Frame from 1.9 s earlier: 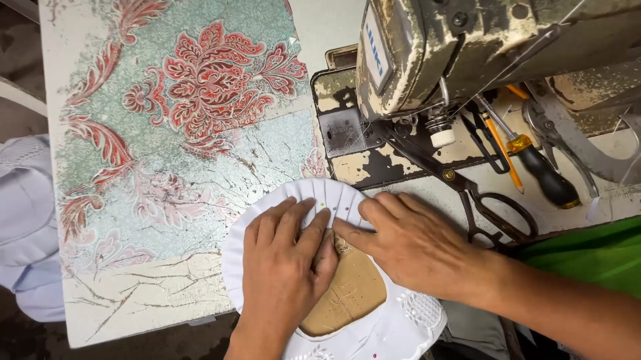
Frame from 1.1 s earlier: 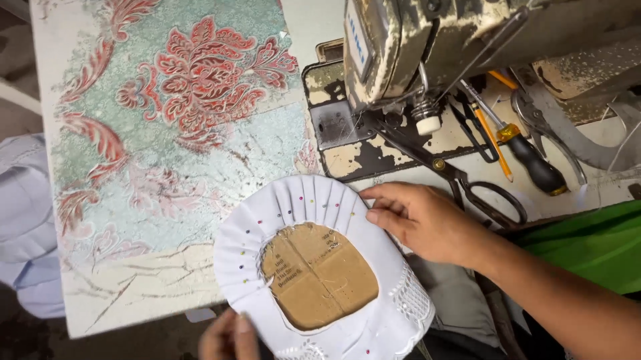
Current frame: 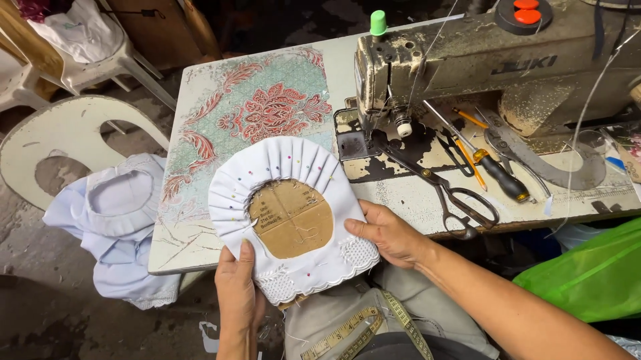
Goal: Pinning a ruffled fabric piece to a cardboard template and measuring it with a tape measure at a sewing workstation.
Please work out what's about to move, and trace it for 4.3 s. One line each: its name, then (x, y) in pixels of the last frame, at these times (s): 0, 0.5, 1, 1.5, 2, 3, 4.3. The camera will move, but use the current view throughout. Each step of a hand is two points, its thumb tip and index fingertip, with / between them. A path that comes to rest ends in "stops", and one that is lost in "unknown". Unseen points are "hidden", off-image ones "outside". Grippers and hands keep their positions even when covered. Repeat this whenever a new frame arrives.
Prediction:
white ruffled fabric pinned to cardboard template: (290, 217) (283, 215) (238, 232) (264, 210) (275, 209) (280, 202) (289, 206)
left hand: (247, 243)/(246, 227) (263, 247)/(251, 239) (256, 248)/(253, 231) (241, 243)/(185, 240) (283, 251)/(252, 227) (287, 249)/(226, 223) (241, 235)/(241, 225)
right hand: (347, 227)/(333, 208) (333, 224)/(324, 208) (162, 263)/(150, 246) (307, 222)/(310, 208) (320, 223)/(319, 209) (325, 210)/(321, 210) (333, 206)/(330, 197)

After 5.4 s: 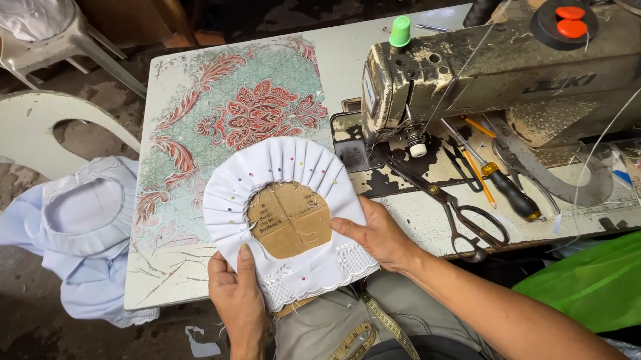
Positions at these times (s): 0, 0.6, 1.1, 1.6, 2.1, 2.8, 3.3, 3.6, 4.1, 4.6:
white ruffled fabric pinned to cardboard template: (288, 220) (289, 220) (296, 220) (301, 225) (306, 227) (304, 220) (302, 223) (300, 221) (298, 222) (300, 228)
left hand: (243, 250)/(238, 242) (243, 250)/(238, 241) (251, 250)/(246, 244) (253, 250)/(248, 247) (255, 251)/(250, 246) (260, 244)/(252, 238) (257, 244)/(247, 238) (258, 243)/(228, 236) (315, 274)/(304, 265) (312, 272)/(297, 284)
right hand: (332, 224)/(330, 208) (331, 224)/(329, 209) (338, 222)/(341, 208) (352, 234)/(368, 193) (364, 246)/(369, 207) (300, 258)/(301, 248) (335, 216)/(335, 209) (366, 292)/(359, 252) (358, 279)/(344, 262) (359, 220)/(356, 201)

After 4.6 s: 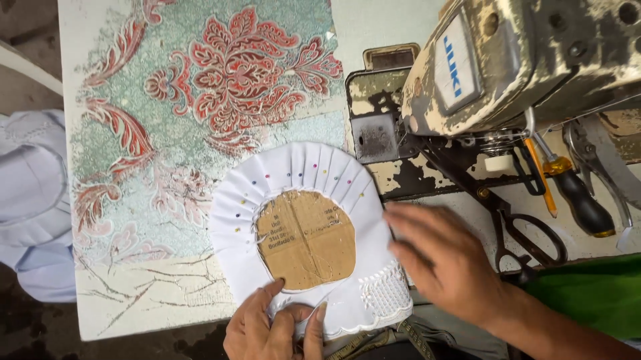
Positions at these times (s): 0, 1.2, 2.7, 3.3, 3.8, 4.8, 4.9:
white ruffled fabric pinned to cardboard template: (304, 240) (298, 245) (298, 280) (310, 292) (319, 284) (298, 247) (297, 248)
left hand: (323, 304)/(304, 316) (339, 240)/(322, 216) (274, 208)/(244, 158) (296, 225)/(273, 193) (291, 217)/(267, 187) (270, 192)/(254, 158) (265, 195)/(228, 142)
right hand: (390, 247)/(386, 217) (345, 218)/(348, 183) (345, 222)/(347, 203) (338, 217)/(341, 204) (342, 204)/(345, 199) (380, 278)/(370, 244) (376, 277)/(372, 248)

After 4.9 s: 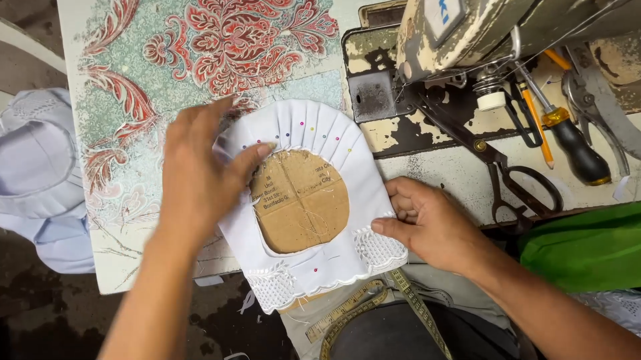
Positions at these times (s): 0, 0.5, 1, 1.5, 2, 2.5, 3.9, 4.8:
left hand: (267, 149)/(229, 98) (290, 294)/(261, 282) (274, 278)/(243, 277) (277, 278)/(245, 276) (308, 274)/(248, 279) (286, 286)/(268, 259) (301, 262)/(272, 263) (305, 264)/(269, 260)
right hand: (375, 229)/(371, 204) (378, 231)/(373, 205) (355, 274)/(349, 249) (341, 276)/(340, 273) (334, 276)/(334, 272) (339, 279)/(339, 275) (340, 291)/(321, 273) (401, 248)/(402, 232)

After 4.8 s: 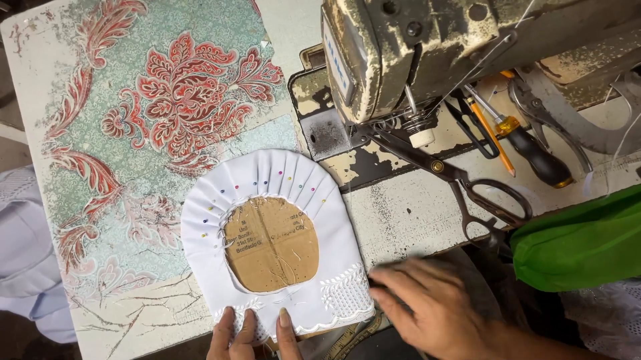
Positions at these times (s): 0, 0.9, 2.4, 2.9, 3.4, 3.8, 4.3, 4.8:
yellow tape measure: (356, 338) (356, 338) (356, 338) (376, 353) outside outside outside (337, 353)
right hand: (371, 291)/(371, 273) (355, 273)/(330, 235) unknown

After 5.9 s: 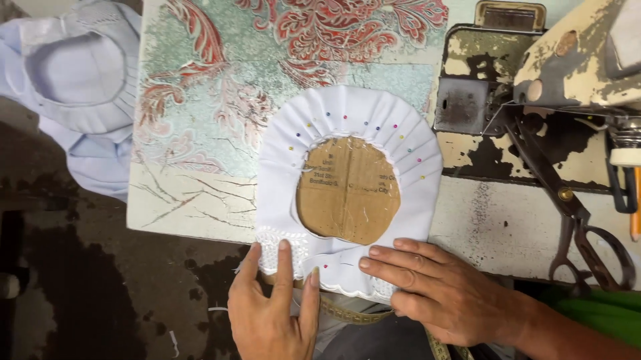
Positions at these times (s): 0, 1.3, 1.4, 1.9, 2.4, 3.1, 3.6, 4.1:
yellow tape measure: (381, 316) (364, 310) (367, 312) (427, 282) (424, 267) (423, 279) (418, 266) (418, 263)
left hand: (315, 274)/(284, 244) (310, 258)/(293, 255) (316, 259)/(311, 245) (333, 285)/(339, 254) (336, 295)/(342, 261) (334, 296)/(340, 256) (339, 296)/(342, 256) (339, 296)/(343, 251)
right hand: (398, 308)/(392, 301) (389, 297)/(383, 294) (394, 297)/(389, 298) (442, 279)/(444, 289) (436, 264)/(445, 266) (429, 280)/(425, 263) (426, 266)/(452, 281) (430, 265)/(443, 274)

